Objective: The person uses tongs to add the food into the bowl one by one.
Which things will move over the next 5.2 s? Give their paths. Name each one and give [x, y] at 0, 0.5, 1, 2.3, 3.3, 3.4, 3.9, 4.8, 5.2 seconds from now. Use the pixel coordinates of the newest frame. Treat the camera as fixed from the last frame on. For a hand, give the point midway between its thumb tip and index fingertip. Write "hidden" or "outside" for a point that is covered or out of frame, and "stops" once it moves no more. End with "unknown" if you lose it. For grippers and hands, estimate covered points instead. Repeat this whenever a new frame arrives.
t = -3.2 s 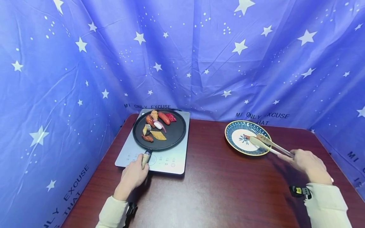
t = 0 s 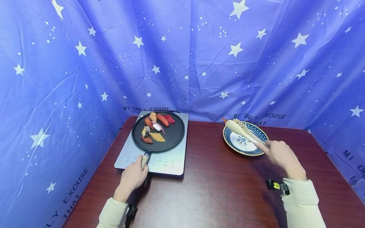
cream kitchen tongs: [249, 136] [241, 131] [229, 128] [191, 134] [186, 136] [185, 135] [183, 133] [180, 132] [178, 132]
orange-brown chicken drumstick: [226, 122] [218, 118] [205, 116] [168, 126] [166, 127] [165, 126] [164, 124] stops
right hand: [268, 149] [259, 145] [248, 141] [209, 145] [200, 146] [199, 145] [196, 143] [193, 142] [191, 142]

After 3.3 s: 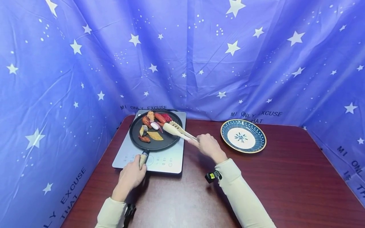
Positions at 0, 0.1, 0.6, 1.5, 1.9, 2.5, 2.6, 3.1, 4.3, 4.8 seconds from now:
cream kitchen tongs: [184, 135] [183, 134] [181, 132] [178, 131] [175, 131] [174, 131] [174, 130] [177, 132] [193, 135] [211, 139]
right hand: [198, 144] [197, 144] [194, 142] [190, 140] [189, 140] [188, 141] [188, 141] [190, 143] [209, 145] [226, 150]

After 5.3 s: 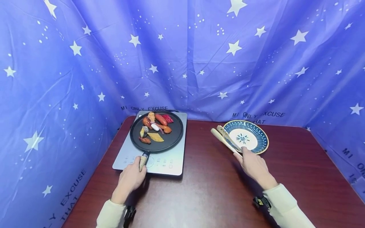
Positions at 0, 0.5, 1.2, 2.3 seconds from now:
cream kitchen tongs: [229, 142] [247, 147] [255, 153] hidden
right hand: [244, 154] [263, 161] [271, 167] unknown

